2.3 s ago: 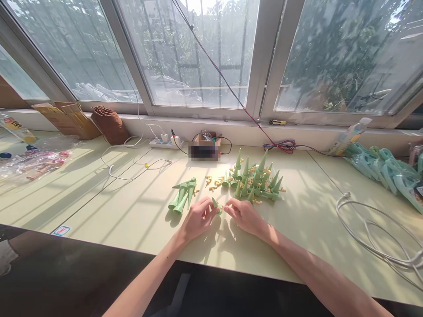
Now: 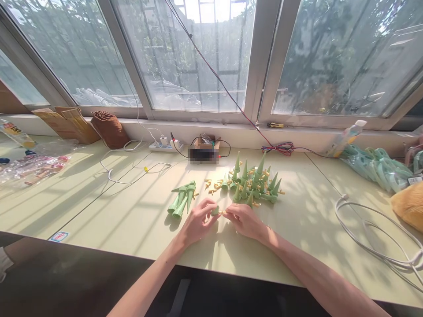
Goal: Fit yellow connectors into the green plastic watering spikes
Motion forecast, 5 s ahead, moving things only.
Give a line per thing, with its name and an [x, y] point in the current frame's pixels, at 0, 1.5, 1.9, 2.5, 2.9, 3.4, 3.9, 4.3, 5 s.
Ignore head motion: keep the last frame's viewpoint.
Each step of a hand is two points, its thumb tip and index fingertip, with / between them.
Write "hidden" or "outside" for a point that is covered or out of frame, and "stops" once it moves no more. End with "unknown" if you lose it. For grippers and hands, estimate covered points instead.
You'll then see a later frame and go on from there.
green plastic watering spike: [215, 211] [222, 188] [228, 190] [227, 182] [228, 178] [227, 179] [227, 179] hidden hidden
small yellow connector: [223, 213] [227, 191] hidden hidden hidden hidden hidden hidden hidden
left hand: [218, 215]/[220, 214] [226, 193]/[220, 196] [227, 201]/[226, 194] [223, 187]/[226, 182] [226, 178]/[224, 177] [222, 187]/[223, 176] [222, 185]/[223, 176] [216, 187]/[219, 180] [215, 187]/[218, 186]

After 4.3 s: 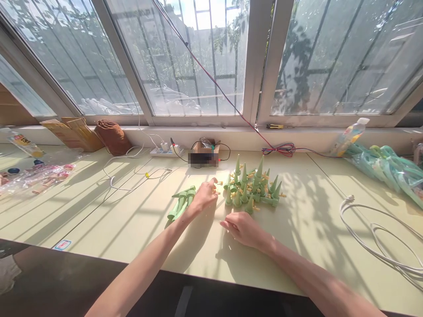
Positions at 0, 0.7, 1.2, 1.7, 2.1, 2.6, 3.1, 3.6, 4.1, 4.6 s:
green plastic watering spike: [190, 202] [190, 202] [190, 202] [187, 202] [185, 202] [182, 202] [192, 204] [193, 211] [196, 209] [210, 196]
small yellow connector: hidden hidden hidden hidden hidden hidden hidden [206, 197] [215, 205] [225, 215]
left hand: [216, 191]/[219, 183] [216, 192]/[218, 189] [191, 187]/[189, 190] [195, 198]/[191, 197] [196, 198]/[193, 200] [189, 195]/[189, 195] [191, 204]/[193, 204] [192, 211]/[194, 209] [201, 208]/[198, 213] [215, 196]/[208, 201]
right hand: [223, 221]/[238, 229] [222, 222]/[237, 231] [222, 223]/[236, 232] [222, 222]/[237, 230] [223, 222]/[236, 231] [222, 221]/[230, 230] [211, 202]/[208, 203] [211, 203]/[209, 201] [223, 212]/[219, 214] [226, 216]/[228, 220]

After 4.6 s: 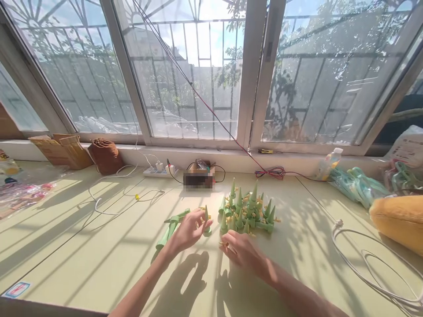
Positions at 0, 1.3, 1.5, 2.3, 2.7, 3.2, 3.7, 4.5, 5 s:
green plastic watering spike: [207, 221] [214, 223] [214, 221] [215, 218] [216, 219] [218, 221] [220, 224] [221, 227] [221, 229]
small yellow connector: [222, 244] [224, 230] [225, 227] [229, 224] [228, 224] [228, 225] [228, 227] [228, 230] [228, 231]
left hand: [212, 221]/[204, 228] [218, 220]/[220, 224] [218, 219]/[221, 223] [215, 214]/[222, 215] [217, 216]/[224, 214] [219, 219]/[226, 220] [221, 223]/[229, 216] [222, 224]/[231, 221] [223, 228]/[230, 224]
right hand: [223, 244]/[225, 250] [229, 231]/[225, 233] [230, 230]/[227, 232] [235, 229]/[230, 227] [234, 229]/[230, 228] [235, 228]/[229, 228] [234, 228]/[228, 229] [231, 229]/[228, 232] [230, 229]/[232, 241]

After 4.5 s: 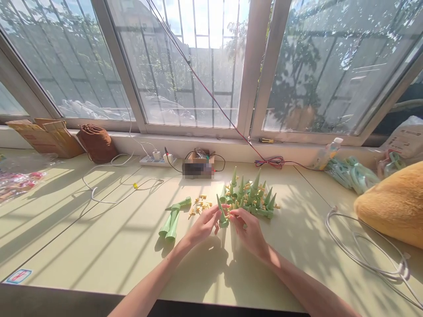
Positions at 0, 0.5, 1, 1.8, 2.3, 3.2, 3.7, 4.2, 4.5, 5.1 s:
left hand: [224, 211]/[232, 208] [225, 215]/[231, 211] [228, 219]/[229, 215] [224, 216]/[224, 214] [224, 216]/[224, 215] [227, 223]/[227, 223] [223, 213]/[221, 218] [225, 218]/[223, 217] [226, 218]/[225, 216] [224, 213]/[221, 219]
right hand: [232, 216]/[229, 218] [231, 216]/[233, 226] [231, 215]/[233, 228] [229, 216]/[231, 227] [228, 216]/[230, 226] [232, 215]/[239, 229] [229, 218]/[227, 215] [230, 218]/[232, 228] [228, 215]/[235, 229] [230, 221]/[227, 220]

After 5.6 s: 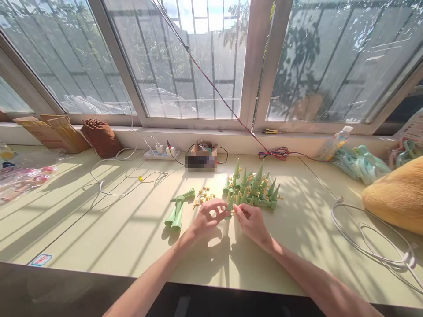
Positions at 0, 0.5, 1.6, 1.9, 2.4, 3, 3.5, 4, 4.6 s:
right hand: [235, 206]/[240, 221] [233, 207]/[234, 216] [236, 211]/[236, 219] [234, 208]/[237, 217] [235, 211]/[237, 219] [235, 209]/[238, 219] [235, 213]/[235, 221] [235, 215]/[234, 222] [235, 217]/[234, 223]

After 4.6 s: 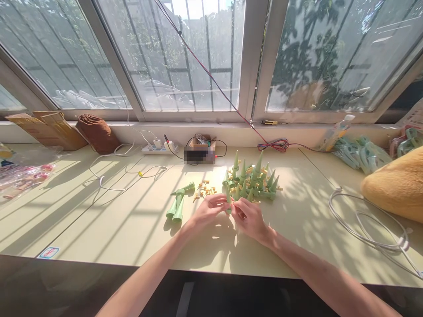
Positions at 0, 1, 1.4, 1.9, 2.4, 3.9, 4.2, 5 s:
green plastic watering spike: [229, 202] [220, 206] stops
left hand: [233, 205]/[233, 205] [220, 206]/[222, 207] [215, 198]/[216, 197] [201, 194]/[208, 191] [203, 187]/[204, 187] [220, 197]/[216, 193] [222, 202]/[215, 210] [221, 203]/[217, 211]
right hand: [234, 208]/[233, 214] [238, 206]/[236, 206] [236, 205]/[235, 210] [229, 210]/[227, 217] [231, 205]/[226, 204] [234, 200]/[232, 201] [232, 205]/[231, 208] [228, 208]/[227, 209]

